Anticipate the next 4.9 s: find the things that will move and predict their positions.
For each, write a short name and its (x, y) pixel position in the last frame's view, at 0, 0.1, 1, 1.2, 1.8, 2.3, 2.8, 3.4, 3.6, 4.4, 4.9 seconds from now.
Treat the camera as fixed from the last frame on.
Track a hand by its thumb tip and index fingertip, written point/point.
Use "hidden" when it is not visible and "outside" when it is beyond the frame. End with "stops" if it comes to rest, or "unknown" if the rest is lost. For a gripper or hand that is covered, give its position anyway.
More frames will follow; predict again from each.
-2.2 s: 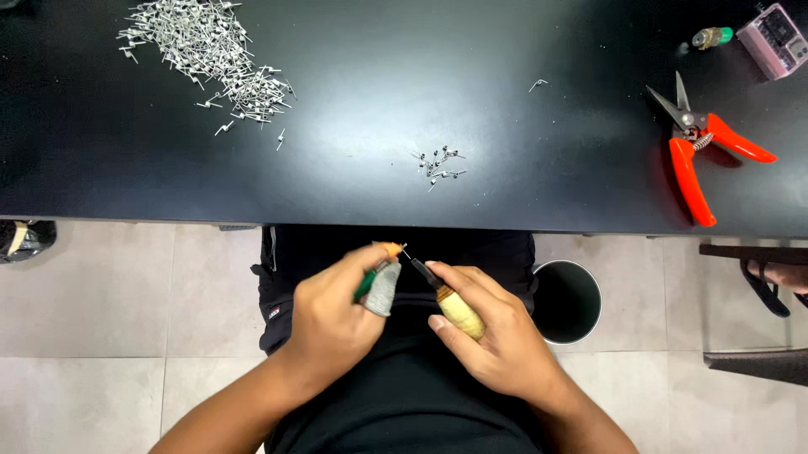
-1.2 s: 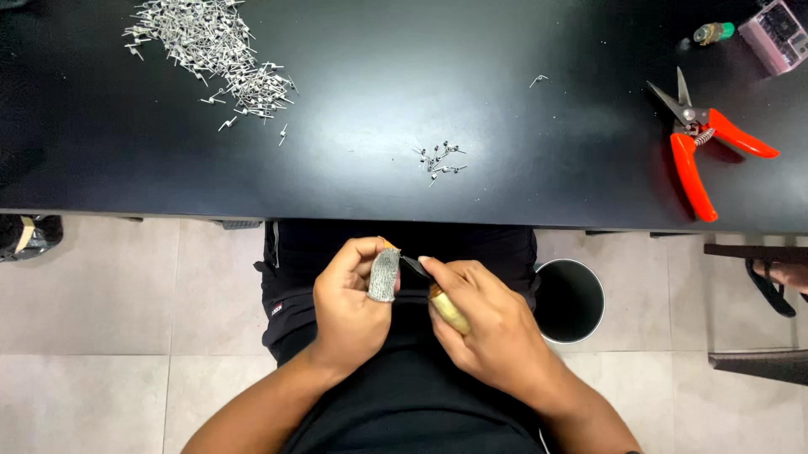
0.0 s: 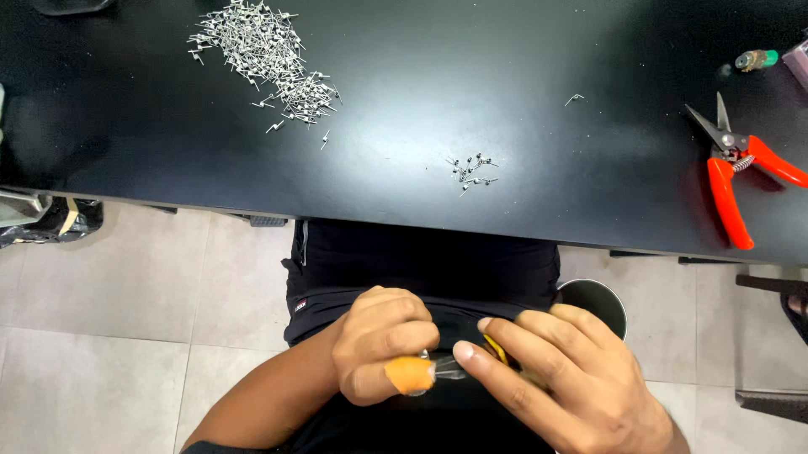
pliers with yellow wrapped handle: (500, 359) (500, 356) (489, 350) (496, 348) (621, 170) (628, 172) (628, 172) (628, 172) (628, 172) (628, 172) (617, 164)
red-handled snips: (735, 159) (735, 159) (735, 159) (735, 159) (735, 159) (742, 159) (502, 292) (494, 290) (494, 290) (726, 152) (719, 146)
small green-handled tool: hidden hidden hidden hidden hidden (428, 281) (451, 289) (454, 290) (454, 289) (254, 121) (332, 209)
left hand: (424, 370)/(420, 365) (421, 364)/(417, 359) (425, 357)/(420, 354) (424, 361)/(419, 354) (423, 314)/(434, 299) (430, 241)/(434, 224) (452, 241)/(461, 243) (461, 249)/(466, 247) (461, 248)/(465, 246) (302, 104)/(283, 93) (365, 216)/(363, 179)
right hand: (491, 354)/(468, 350) (492, 354)/(466, 344) (505, 346)/(484, 327) (492, 344)/(474, 333) (592, 203)/(623, 138) (715, 185)/(759, 135) (493, 325)/(513, 251) (479, 323)/(503, 256) (482, 321)/(502, 257) (708, 174)/(741, 140) (598, 176)/(607, 125)

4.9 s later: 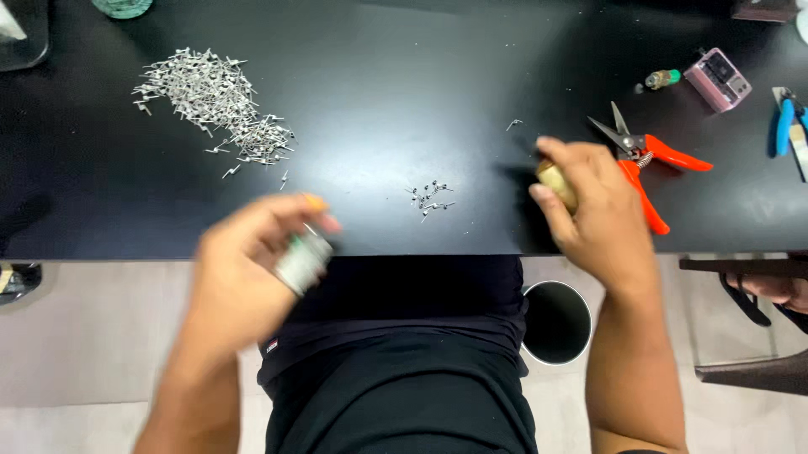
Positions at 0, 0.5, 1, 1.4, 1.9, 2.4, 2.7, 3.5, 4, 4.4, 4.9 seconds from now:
pliers with yellow wrapped handle: (553, 180) (456, 207) (518, 249) (500, 267) (451, 319) (448, 320) (446, 323) stops
small green-handled tool: (295, 245) (373, 309) (369, 305) (366, 301) (363, 297) (372, 301) (366, 299) hidden hidden (361, 296) (369, 302)
small metal torsion spring: hidden hidden (467, 266) (450, 279) (405, 265) (416, 273) (412, 268) (410, 275) (410, 274) (403, 270) (410, 275)
left hand: (329, 248)/(324, 212) (382, 314)/(415, 275) (415, 297)/(439, 281) (417, 297)/(435, 279) (402, 288)/(409, 255) (408, 295)/(420, 267) (403, 289)/(413, 261) (403, 294)/(416, 275) (399, 288)/(406, 270) (387, 294)/(402, 263) (396, 296)/(409, 273)
right hand: (540, 189)/(542, 144) (445, 207)/(445, 200) (476, 269)/(486, 236) (455, 278)/(475, 254) (428, 334)/(431, 277) (431, 335)/(428, 284) (429, 340)/(425, 288) (433, 332)/(431, 284) (429, 334)/(428, 285) stops

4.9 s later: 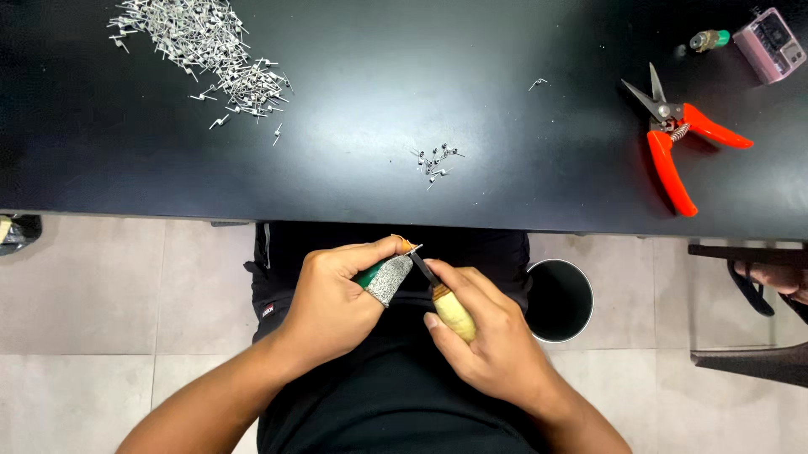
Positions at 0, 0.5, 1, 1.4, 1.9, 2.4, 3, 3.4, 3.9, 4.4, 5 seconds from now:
pliers with yellow wrapped handle: (446, 301) (452, 302) (446, 310) (444, 312) (481, 348) (468, 363) (512, 161) (473, 140) (533, 245) (507, 266) (448, 299)
small green-handled tool: (369, 275) (376, 290) (384, 304) hidden hidden hidden (234, 149) (243, 175) hidden hidden (360, 272)
small metal torsion spring: (414, 248) (411, 251) (401, 263) (401, 265) (405, 382) (397, 388) (321, 214) (284, 128) stops
small metal torsion spring: hidden hidden hidden hidden hidden hidden hidden hidden (465, 258) (454, 275) (408, 240)
left hand: (398, 270)/(413, 247) (382, 272)/(406, 260) (398, 263)/(403, 269) (395, 272)/(394, 265) (394, 383)/(385, 382) (388, 381)/(380, 382) (232, 126)/(236, 90) (280, 156)/(244, 94) (404, 274)/(448, 260) (401, 290)/(445, 267) (405, 263)/(410, 232)
right hand: (430, 316)/(429, 263) (434, 319)/(431, 262) (435, 323)/(424, 272) (446, 308)/(430, 268) (480, 348)/(450, 346) (465, 355)/(434, 358) (487, 181)/(495, 151) (463, 146)/(460, 129) (478, 263)/(504, 232) (455, 275)/(478, 255) (427, 310)/(429, 257)

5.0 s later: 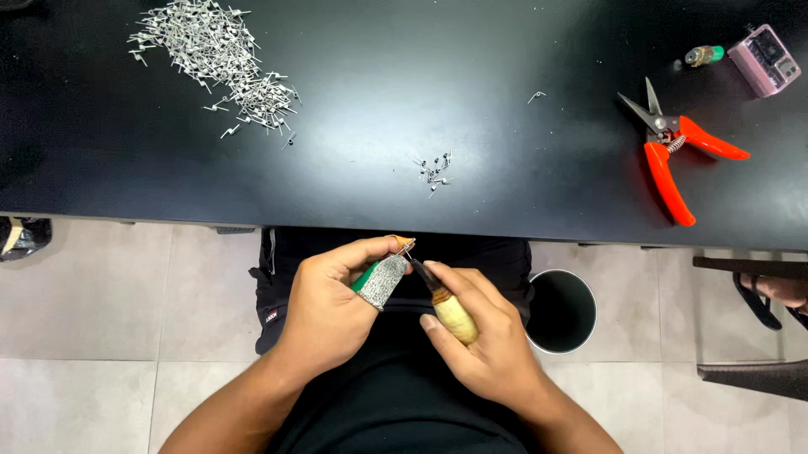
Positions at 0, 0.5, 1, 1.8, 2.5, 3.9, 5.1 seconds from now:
small green-handled tool: (362, 280) hidden hidden hidden (363, 277) (379, 299) (359, 285)
left hand: (406, 271)/(412, 242) (372, 253)/(404, 239) (356, 274)/(402, 241) (404, 266)/(420, 263) (401, 269)/(412, 244) (398, 270)/(407, 273) (400, 286)/(410, 259)

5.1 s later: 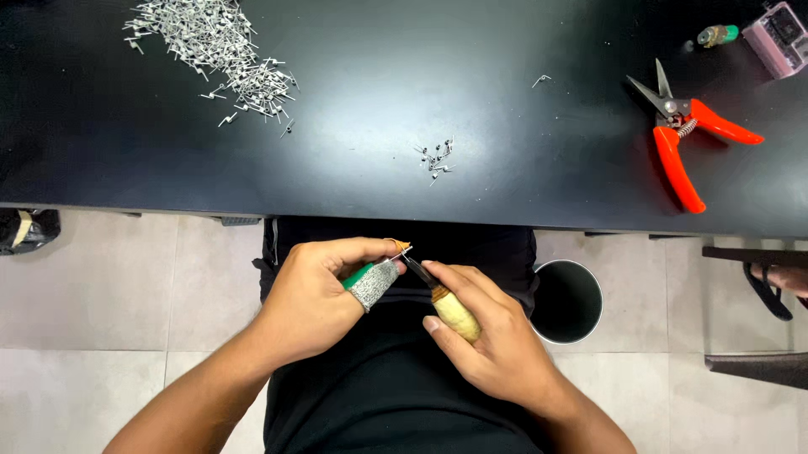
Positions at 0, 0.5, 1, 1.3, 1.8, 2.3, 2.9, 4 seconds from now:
pliers with yellow wrapped handle: (447, 303) (446, 310) (442, 307) (440, 307) (443, 306) (452, 301) (447, 306) (468, 347)
small green-handled tool: (357, 275) (360, 276) (362, 276) (364, 280) (365, 279) (374, 291) (384, 304) hidden
small metal torsion spring: (405, 251) (411, 256) (409, 253) (409, 255) (410, 255) (403, 251) (401, 263) (392, 376)
left hand: (399, 276)/(410, 248) (406, 273)/(416, 251) (394, 277)/(410, 248) (397, 279)/(414, 253) (400, 282)/(414, 251) (372, 274)/(395, 262) (393, 273)/(403, 266) (388, 383)/(383, 378)
right hand: (429, 320)/(427, 263) (428, 320)/(431, 268) (424, 321)/(426, 268) (425, 322)/(423, 272) (425, 320)/(424, 269) (433, 317)/(427, 264) (433, 317)/(424, 269) (471, 349)/(436, 347)

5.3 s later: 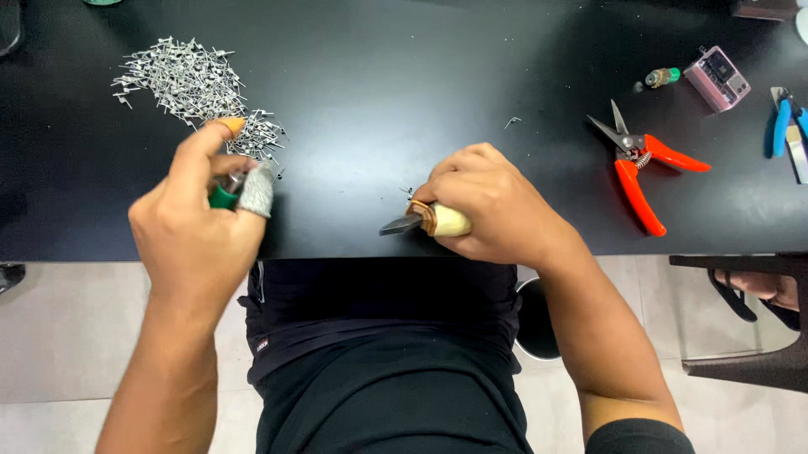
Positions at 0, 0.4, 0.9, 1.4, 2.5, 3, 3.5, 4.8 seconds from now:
pliers with yellow wrapped handle: (434, 219) (487, 172) (531, 270) (487, 288) (451, 325) (450, 331) stops
small green-handled tool: (225, 195) (348, 283) hidden hidden hidden hidden (366, 300) hidden
small metal torsion spring: hidden hidden (469, 285) (437, 280) (417, 269) (415, 283) (412, 274) (399, 290)
left hand: (250, 171)/(235, 124) (378, 275)/(379, 238) (411, 307)/(457, 291) (418, 298)/(430, 274) (396, 279)/(406, 265) (410, 301)/(424, 286) (390, 301)/(411, 268) (403, 303)/(389, 280)
right hand: (425, 218)/(419, 212) (442, 174)/(460, 159) (480, 289)/(500, 260) (451, 307)/(481, 248) (435, 336)/(435, 285) (434, 342)/(435, 292) (434, 343)/(433, 290) (434, 343)/(424, 297)

